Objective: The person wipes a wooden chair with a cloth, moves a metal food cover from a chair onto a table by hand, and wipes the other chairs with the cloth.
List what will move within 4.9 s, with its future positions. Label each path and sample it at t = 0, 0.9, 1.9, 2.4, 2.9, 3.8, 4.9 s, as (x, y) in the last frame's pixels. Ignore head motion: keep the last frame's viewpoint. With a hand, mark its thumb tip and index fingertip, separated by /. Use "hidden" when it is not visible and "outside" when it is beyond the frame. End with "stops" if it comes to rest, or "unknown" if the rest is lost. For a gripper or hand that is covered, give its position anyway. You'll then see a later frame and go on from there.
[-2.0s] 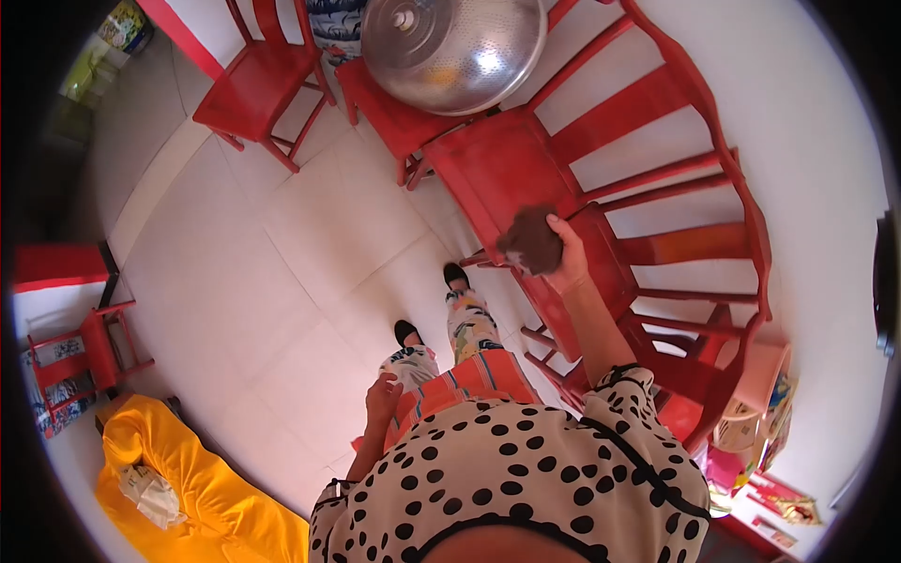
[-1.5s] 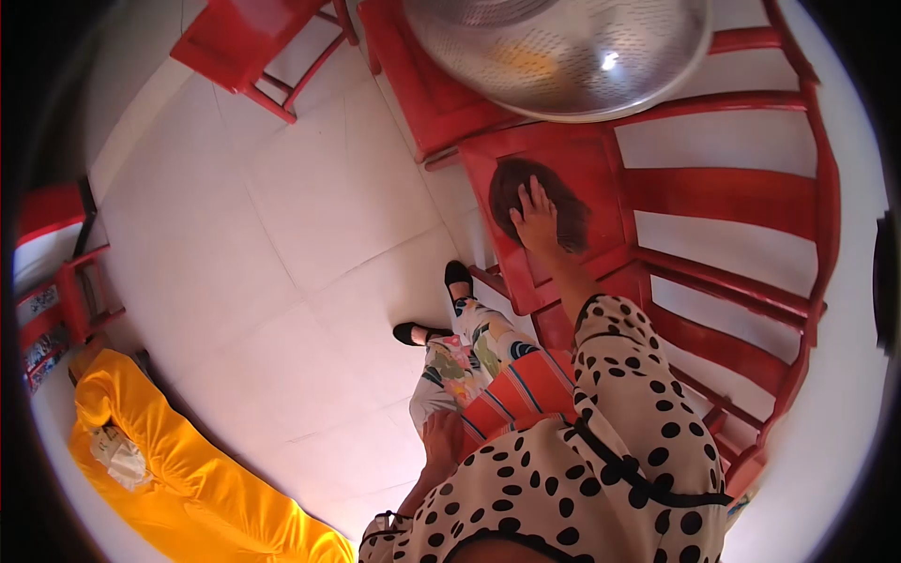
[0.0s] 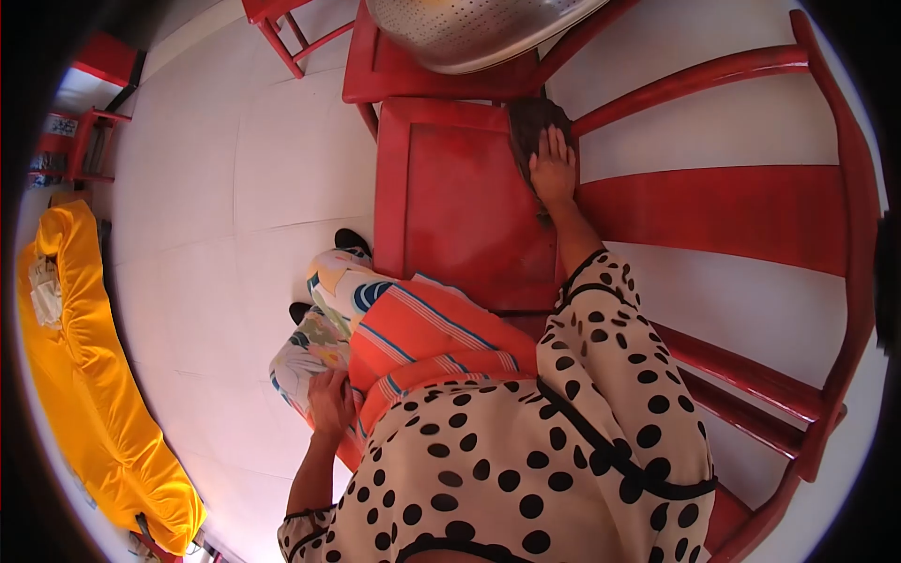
brown cloth: (536, 134) (511, 171) (468, 172) (401, 128) (420, 238) (528, 252) (486, 164)
right hand: (532, 155)/(544, 131) (512, 191)/(517, 162) (477, 176)/(479, 155) (388, 138)/(385, 124) (383, 280)/(364, 267) (536, 270)/(545, 257) (456, 146)/(475, 128)

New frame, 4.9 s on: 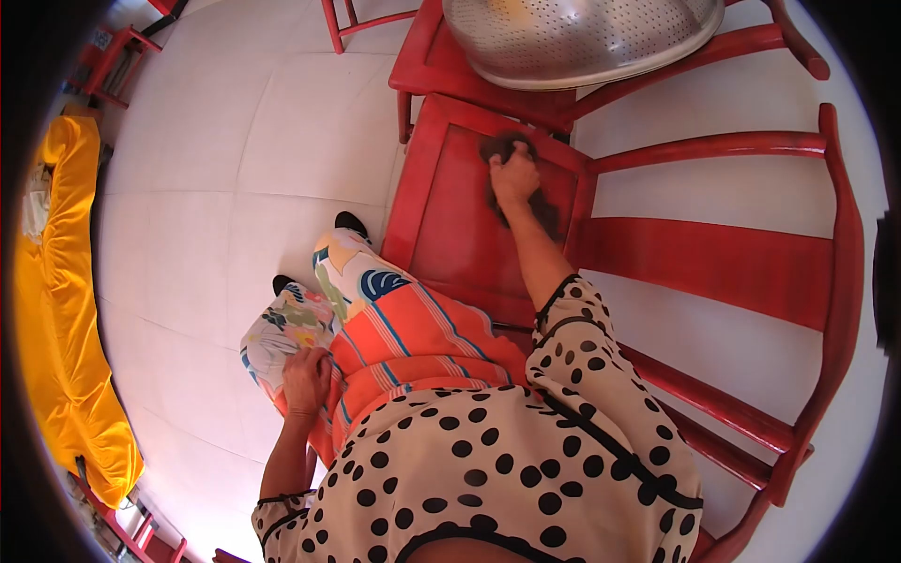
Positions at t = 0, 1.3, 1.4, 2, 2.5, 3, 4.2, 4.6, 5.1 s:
brown cloth: (518, 180) (488, 203) (488, 203) (488, 198) (482, 205) (484, 195) (475, 188) (479, 188) (478, 197)
right hand: (495, 155)/(517, 144) (500, 186)/(509, 187) (499, 188)/(509, 190) (489, 184)/(490, 185) (488, 184)/(488, 185) (461, 155)/(466, 140) (448, 143)/(450, 141) (451, 134)/(453, 134) (467, 156)/(464, 141)

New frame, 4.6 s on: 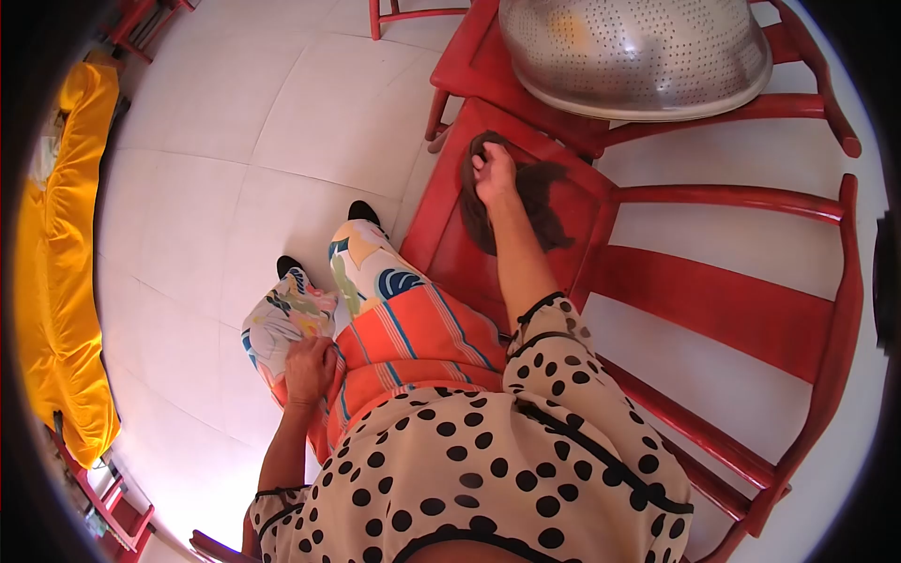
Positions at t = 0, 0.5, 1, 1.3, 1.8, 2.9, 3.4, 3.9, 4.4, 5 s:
brown cloth: (507, 197) (504, 206) (506, 202) (503, 205) (513, 215) (518, 247) (525, 247) (527, 245) (531, 258) (528, 214)
right hand: (486, 139)/(488, 139) (498, 163)/(496, 147) (490, 159)/(495, 144) (482, 151)/(488, 138) (462, 210)/(465, 200) (543, 309)/(533, 301) (558, 317)/(551, 298) (547, 316)/(550, 297) (559, 233)/(551, 217) (528, 202)/(554, 184)

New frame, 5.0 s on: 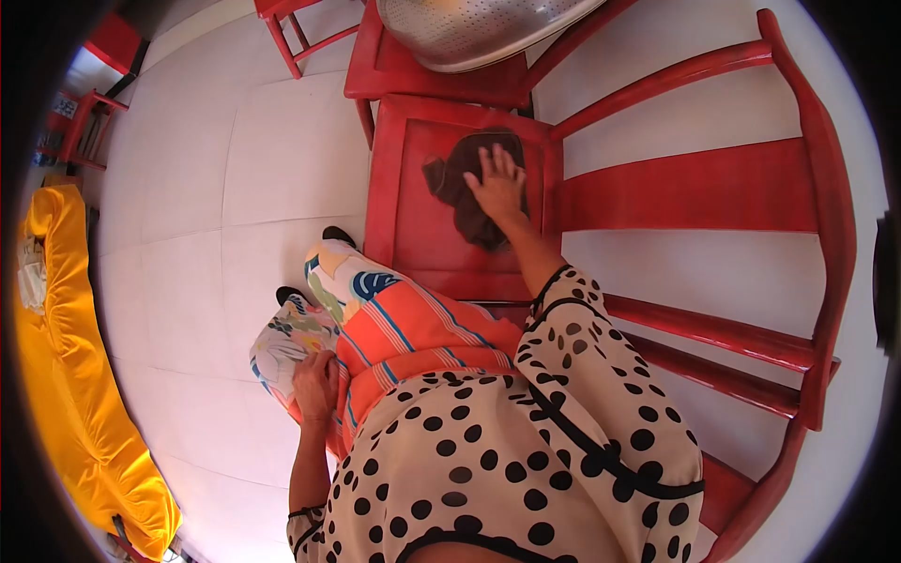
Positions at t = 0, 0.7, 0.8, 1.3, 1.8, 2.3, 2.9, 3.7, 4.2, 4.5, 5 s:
brown cloth: (476, 187) (497, 185) (488, 178) (463, 164) (524, 198) (524, 200) (510, 184) (422, 174) (452, 224) (479, 249) (480, 211)
right hand: (471, 176)/(491, 152) (476, 151)/(495, 137) (449, 152)/(468, 133) (422, 156)/(417, 131) (541, 153)/(555, 141) (542, 152)/(555, 142) (515, 130)/(516, 111) (361, 211)/(350, 207) (452, 282)/(436, 274) (502, 277)/(495, 252) (503, 204)/(508, 177)

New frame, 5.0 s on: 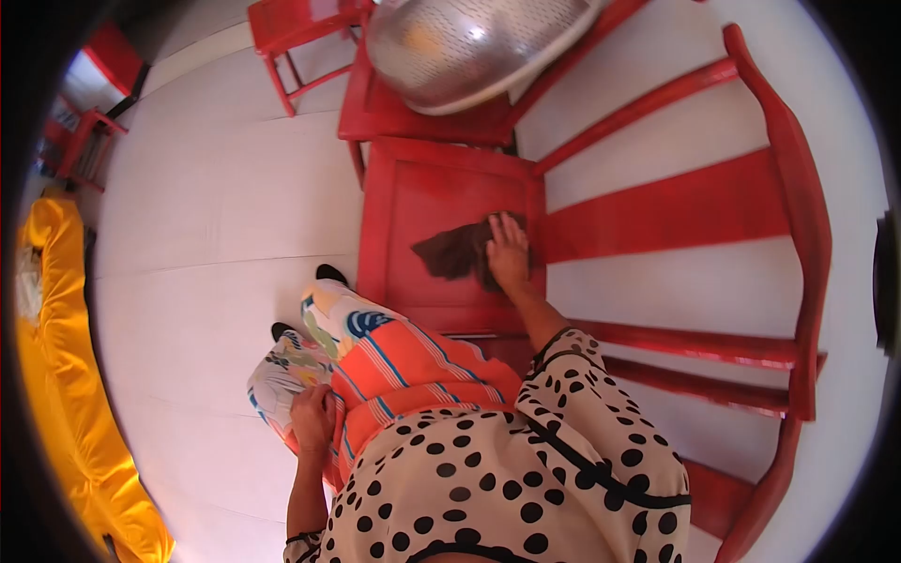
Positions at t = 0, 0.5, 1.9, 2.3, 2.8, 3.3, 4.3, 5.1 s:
brown cloth: (467, 251) (458, 196) (717, 65) (715, 56) (752, 120) (762, 282) (488, 252) (381, 153)
left hand: (328, 395)/(328, 391) (327, 393)/(326, 392) (325, 398)/(326, 396) (325, 398)/(327, 396) (317, 401)/(320, 397) (313, 400)/(315, 395) (316, 416)/(316, 408) (325, 431)/(322, 427)
right hand: (489, 244)/(494, 217) (464, 190)/(481, 170) (734, 36)/(740, 29) (735, 33)/(742, 37) (789, 108)/(799, 110) (810, 274)/(822, 285) (486, 290)/(486, 259) (369, 181)/(360, 154)

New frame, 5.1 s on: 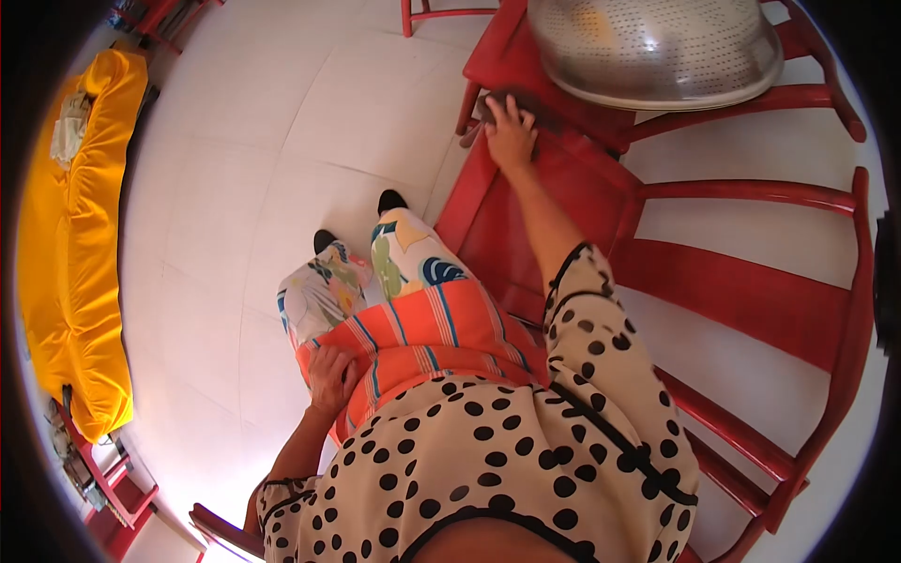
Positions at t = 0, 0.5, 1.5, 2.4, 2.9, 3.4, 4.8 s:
brown cloth: (510, 108) (465, 149) (528, 260) (587, 246) (588, 252) (589, 254) (551, 282)
right hand: (486, 129)/(489, 100) (465, 189)/(451, 166) (527, 274)/(529, 257) (616, 198)/(631, 190) (620, 206)/(629, 203) (623, 204)/(635, 198) (555, 270)/(572, 264)

